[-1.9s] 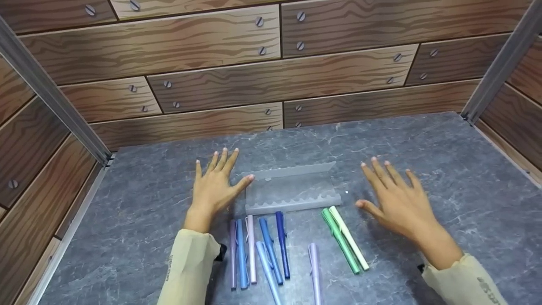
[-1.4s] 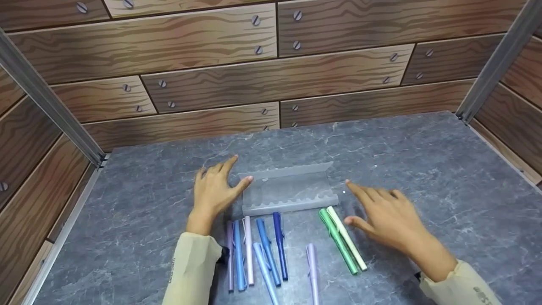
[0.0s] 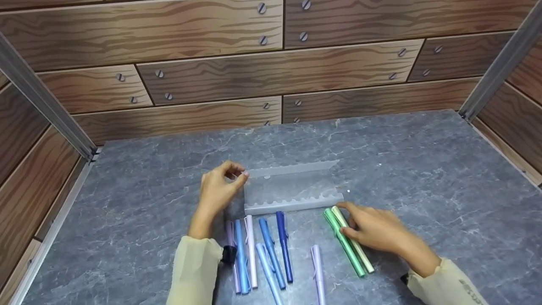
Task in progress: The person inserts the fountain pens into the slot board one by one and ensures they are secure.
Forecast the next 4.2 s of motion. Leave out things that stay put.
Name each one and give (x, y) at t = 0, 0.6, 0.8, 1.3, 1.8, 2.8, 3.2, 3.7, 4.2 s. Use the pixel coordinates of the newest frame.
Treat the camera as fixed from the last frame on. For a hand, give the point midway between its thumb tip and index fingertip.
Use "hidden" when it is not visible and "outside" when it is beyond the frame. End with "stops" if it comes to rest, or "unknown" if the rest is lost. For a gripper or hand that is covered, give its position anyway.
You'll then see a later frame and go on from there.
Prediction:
pale green fountain pen: (354, 241) (353, 241) (353, 241) (355, 241) (356, 238) (357, 204) (355, 185) (348, 173) (341, 167)
right hand: (342, 219) (344, 219) (344, 221) (343, 220) (345, 219) (355, 189) (359, 172) (356, 161) (350, 158)

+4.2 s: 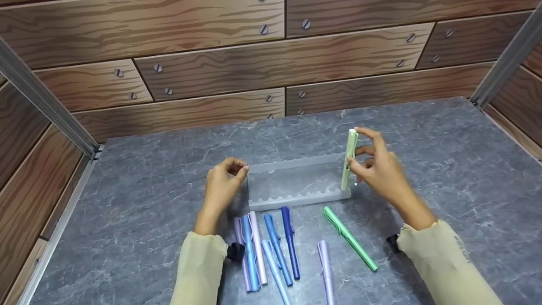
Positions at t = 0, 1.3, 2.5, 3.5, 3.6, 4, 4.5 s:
right hand: (358, 150) (347, 155) (349, 162) (333, 221) stops

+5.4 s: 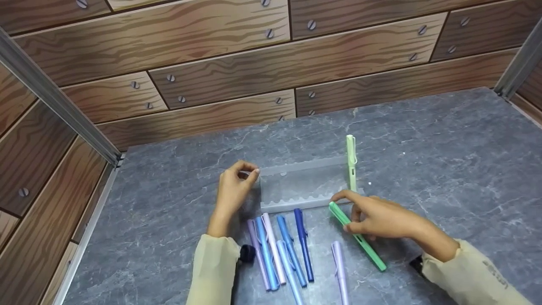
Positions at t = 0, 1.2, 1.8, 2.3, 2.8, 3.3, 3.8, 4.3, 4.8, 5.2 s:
green fountain pen: (357, 236) (349, 185) (348, 169) (346, 164) (345, 168) stops
right hand: (342, 218) (352, 166) (352, 152) (352, 151) (349, 155) (348, 158) (349, 157) (348, 157) (348, 163) (341, 202)

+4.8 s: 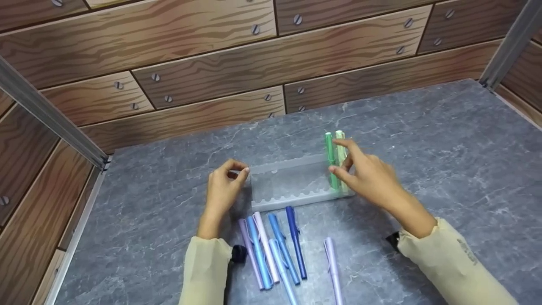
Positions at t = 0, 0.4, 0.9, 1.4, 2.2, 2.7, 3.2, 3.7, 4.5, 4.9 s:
lavender fountain pen: (334, 272) (334, 272) (334, 272) (333, 271) (334, 272) (338, 272) (343, 261) (341, 208) (333, 159) (331, 158)
right hand: (337, 159) (332, 197) (331, 238) (333, 255) (330, 256) (333, 255) (336, 235) (344, 187) (342, 142) (338, 144)

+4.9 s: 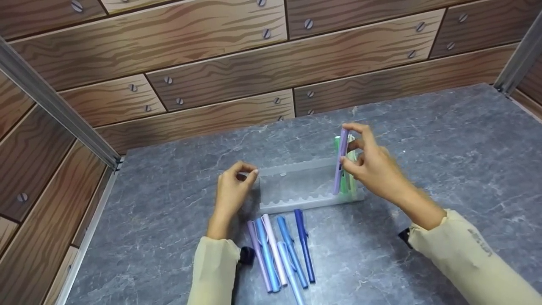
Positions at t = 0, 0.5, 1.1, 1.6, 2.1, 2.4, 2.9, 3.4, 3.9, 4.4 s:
lavender fountain pen: (340, 161) (337, 166) (336, 168) (333, 169) (331, 168) stops
right hand: (348, 148) (343, 154) (341, 160) (338, 162) (335, 157) (337, 156) (341, 165) (330, 197) (313, 224) (308, 229)

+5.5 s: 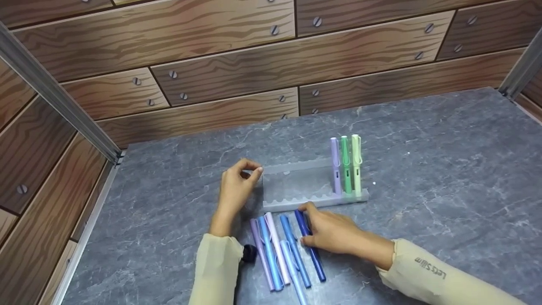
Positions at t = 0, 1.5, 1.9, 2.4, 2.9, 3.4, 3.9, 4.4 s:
dark blue fountain pen: (311, 245) (319, 238) (322, 220) (331, 195) (334, 179) (333, 171) stops
right hand: (307, 228) (317, 227) (327, 213) (336, 191) (340, 176) (340, 170) (338, 169) (335, 164)

